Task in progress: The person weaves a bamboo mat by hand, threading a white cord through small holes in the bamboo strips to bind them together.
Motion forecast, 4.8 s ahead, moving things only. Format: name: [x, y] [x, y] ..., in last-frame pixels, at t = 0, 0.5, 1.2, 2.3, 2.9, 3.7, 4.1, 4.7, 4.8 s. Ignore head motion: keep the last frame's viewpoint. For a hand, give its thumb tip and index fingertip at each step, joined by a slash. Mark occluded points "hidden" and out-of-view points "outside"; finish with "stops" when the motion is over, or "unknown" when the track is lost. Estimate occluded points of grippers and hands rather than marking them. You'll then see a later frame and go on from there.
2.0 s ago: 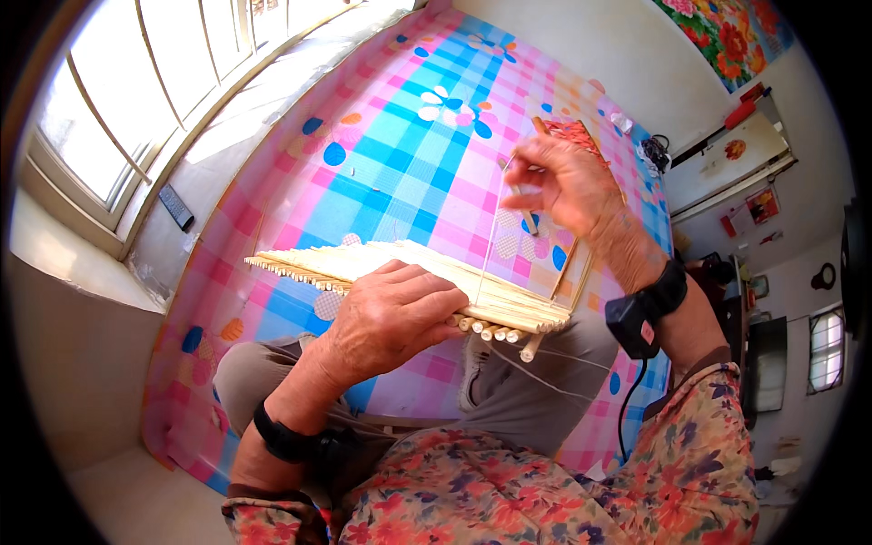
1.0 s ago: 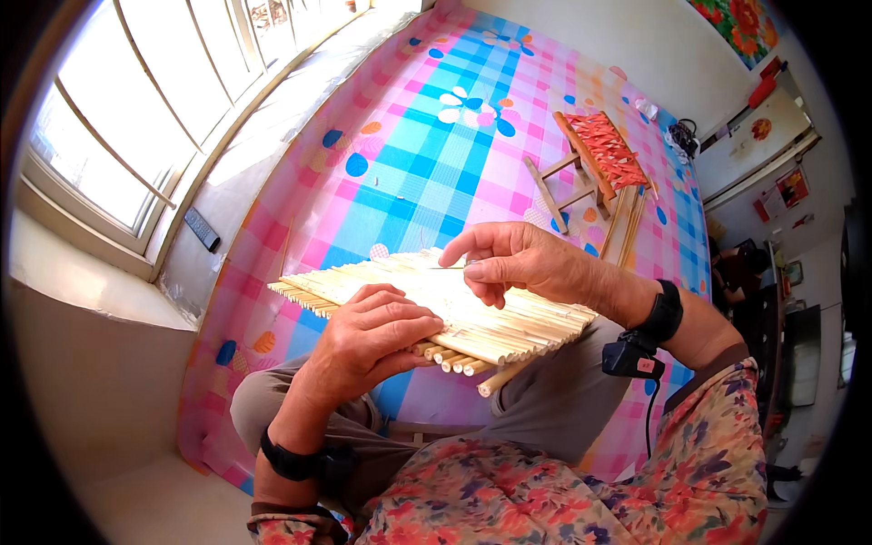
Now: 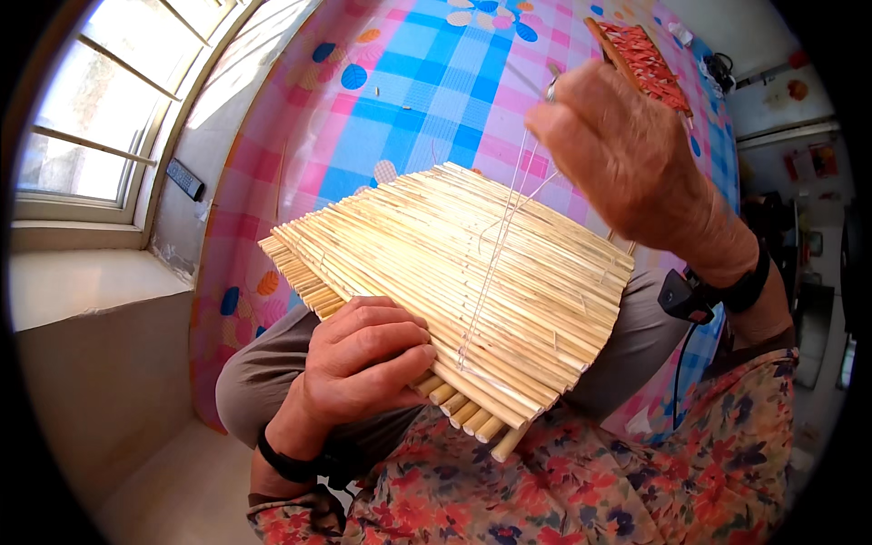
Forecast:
bamboo stick mat: [456, 279] [435, 272] [451, 271] [457, 179] [434, 163] [451, 159] [463, 172] [481, 192] [491, 199]
white cord with needle: [501, 238] [470, 287] [512, 215] [442, 166] [404, 127] [456, 175] [427, 156] [462, 152] [462, 158]
left hand: [447, 393]/[435, 351] [451, 387]/[442, 346] [452, 376]/[441, 327] [415, 150]/[380, 119] [394, 136]/[402, 128] [451, 306]/[471, 303] [386, 194]/[382, 195] [478, 160]/[489, 159] [476, 173]/[489, 171]
right hand: [573, 130]/[574, 112] [515, 307]/[489, 284] [558, 115]/[567, 105] [513, 145]/[521, 107] [459, 114]/[483, 105] [524, 108]/[534, 106] [534, 139]/[574, 151] [544, 186]/[555, 171] [546, 192]/[553, 164]

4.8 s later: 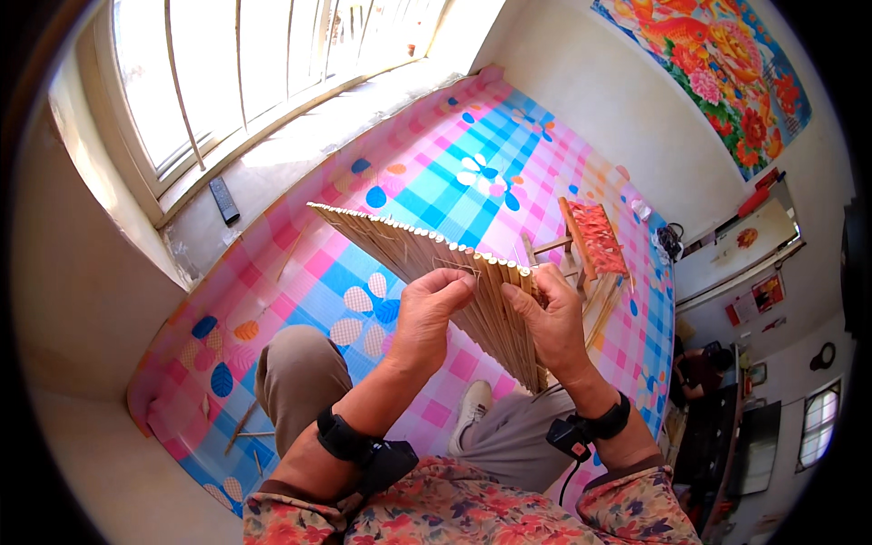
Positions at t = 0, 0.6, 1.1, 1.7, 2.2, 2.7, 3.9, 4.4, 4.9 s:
bamboo stick mat: [474, 293] [455, 301] [446, 312] [404, 351] [394, 357] [391, 350] [402, 354] [395, 351] [392, 352]
white cord with needle: [461, 270] [442, 305] [448, 325] [424, 361] [417, 366] [417, 343] [536, 286] [405, 387] [412, 410]
left hand: [468, 278]/[474, 281] [426, 302]/[433, 307] [425, 337]/[433, 328] [388, 369]/[395, 404] [370, 391]/[384, 400] [366, 396]/[381, 403] [362, 391]/[371, 415] [362, 399]/[372, 416] [358, 405]/[371, 413]
right hand: [506, 291]/[511, 280] [494, 317]/[499, 291] [493, 346]/[503, 311] [498, 384]/[485, 348] [446, 392]/[440, 383] [426, 392]/[431, 385] [646, 216]/[637, 211] [438, 394]/[427, 380] [433, 396]/[429, 397]

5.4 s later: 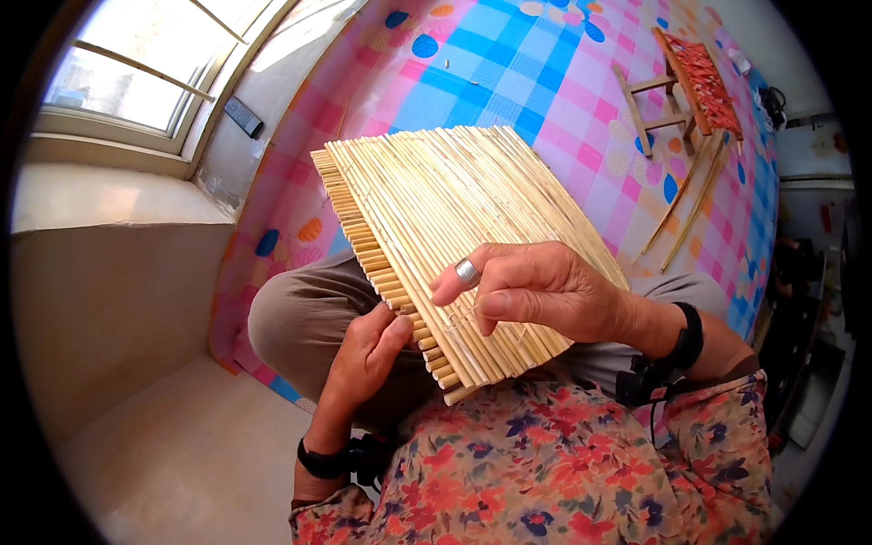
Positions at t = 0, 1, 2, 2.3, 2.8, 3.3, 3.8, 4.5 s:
bamboo stick mat: [450, 232] [474, 216] [485, 207] [491, 209] [493, 212] [491, 223] [487, 230] [507, 239]
white cord with needle: [458, 322] [525, 291] [576, 253] [585, 249] [631, 247] [612, 293] [611, 316] [634, 296]
left hand: [406, 317]/[415, 317] [461, 298]/[480, 274] [495, 300]/[518, 286] [498, 295]/[518, 280] [437, 270]/[465, 235] [408, 271]/[438, 245] [392, 272]/[418, 246] [414, 303]/[445, 273]
right hand: [486, 312]/[490, 332] [548, 288]/[539, 295] [636, 150]/[630, 214] [652, 129]/[647, 190] [752, 221]/[753, 223] [785, 281]/[782, 285] [797, 333]/[796, 331] [703, 252]/[705, 244]

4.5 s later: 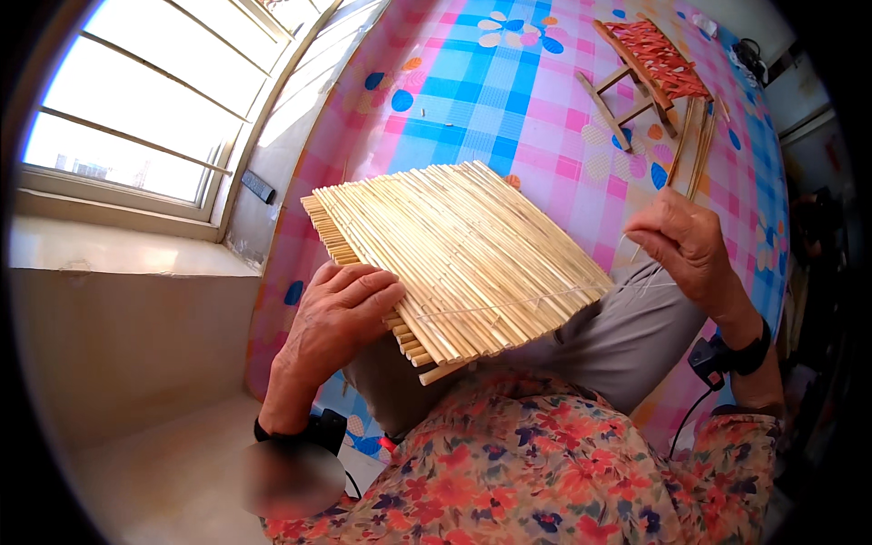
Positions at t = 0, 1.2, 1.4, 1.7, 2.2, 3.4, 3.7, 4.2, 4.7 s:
bamboo stick mat: [456, 259] [464, 299] [464, 299] [464, 299] [464, 299] [440, 263] [437, 253] [428, 258] hidden
white cord with needle: [572, 289] [452, 311] [483, 311] [502, 318] [503, 210] [514, 264] [487, 269] [476, 272] [475, 275]
left hand: [385, 320]/[401, 293] [431, 291]/[434, 251] [454, 297]/[447, 188] [465, 273]/[465, 235] [389, 232]/[392, 241] [379, 345]/[387, 297] [411, 356]/[409, 303] [413, 355]/[408, 305] unknown
right hand: [641, 230]/[641, 221] [468, 280]/[464, 269] [451, 262]/[456, 252] [493, 257]/[463, 254] [590, 197]/[589, 183] [561, 166]/[539, 151] [458, 327]/[451, 321] [466, 344]/[442, 336] [466, 344]/[440, 336]

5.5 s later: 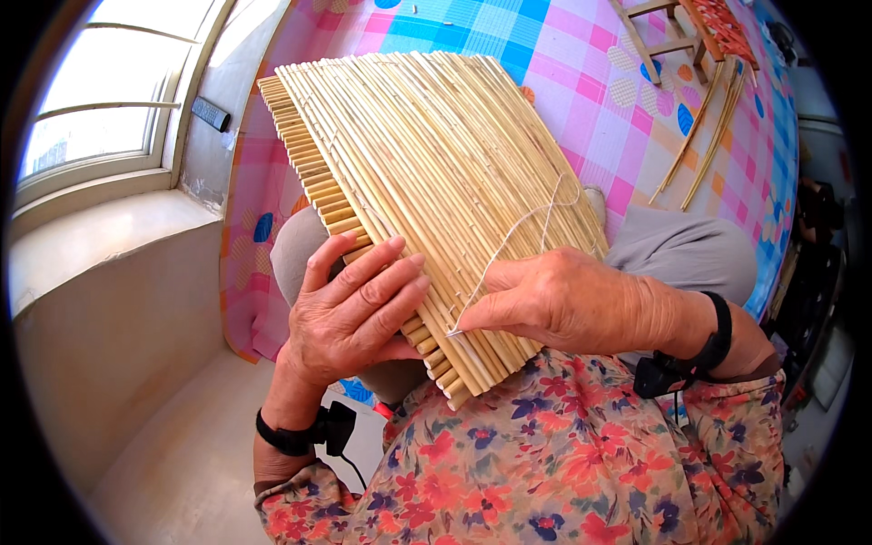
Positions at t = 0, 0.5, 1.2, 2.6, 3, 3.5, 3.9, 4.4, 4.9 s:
bamboo stick mat: hidden [434, 202] [435, 181] [458, 113] [457, 108] [451, 114] [451, 119] [453, 123] [459, 127]
white cord with needle: [507, 237] [506, 237] [529, 241] [681, 222] [670, 228] [653, 234] [650, 245] [640, 249] [639, 268]
right hand: [501, 328]/[477, 327] [503, 329]/[481, 327] [551, 321]/[540, 312] [711, 227]/[682, 213] [707, 230]/[678, 219] [703, 241]/[670, 239] [700, 247]/[663, 247] [690, 250]/[654, 252] [658, 276]/[632, 266]

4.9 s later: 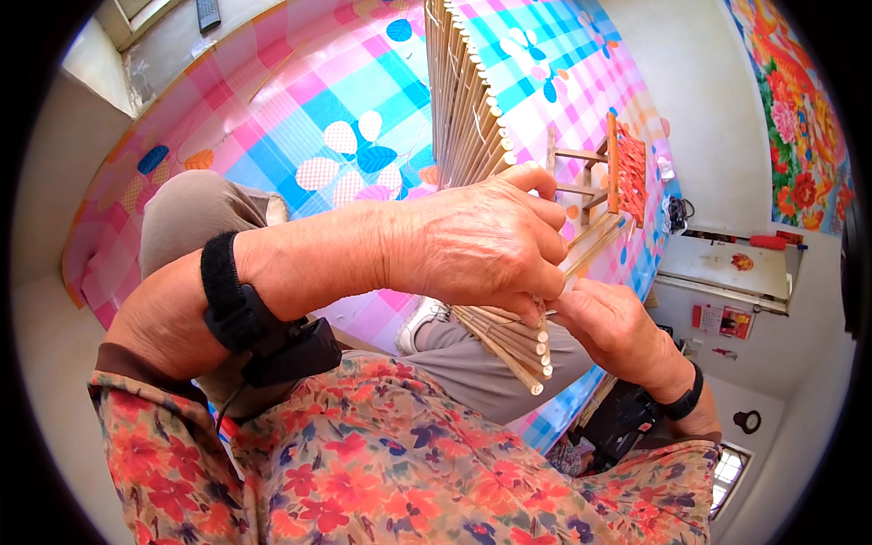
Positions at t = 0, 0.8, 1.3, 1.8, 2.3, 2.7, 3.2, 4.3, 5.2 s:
bamboo stick mat: [473, 161] [498, 156] [494, 162] [487, 167] [557, 257] [583, 230] [568, 212] [580, 177] [568, 186]
white cord with needle: [548, 313] [585, 306] [562, 317] [576, 297] [590, 276] [600, 259] hidden [588, 195] [570, 237]
left hand: [526, 322]/[531, 296] [556, 306]/[568, 284] [535, 317]/[543, 292] [523, 315]/[532, 291] [556, 271]/[574, 250] [610, 222]/[608, 204] [601, 189]/[604, 185] [586, 150]/[582, 139] [549, 194]/[584, 170]
right hand: [559, 322]/[547, 308] [587, 313]/[584, 296] [568, 326]/[569, 264] [541, 315]/[563, 247] [674, 302]/[685, 284] [609, 259]/[587, 269] [615, 202]/[593, 224] [587, 247]/[601, 226] [574, 317]/[596, 289]

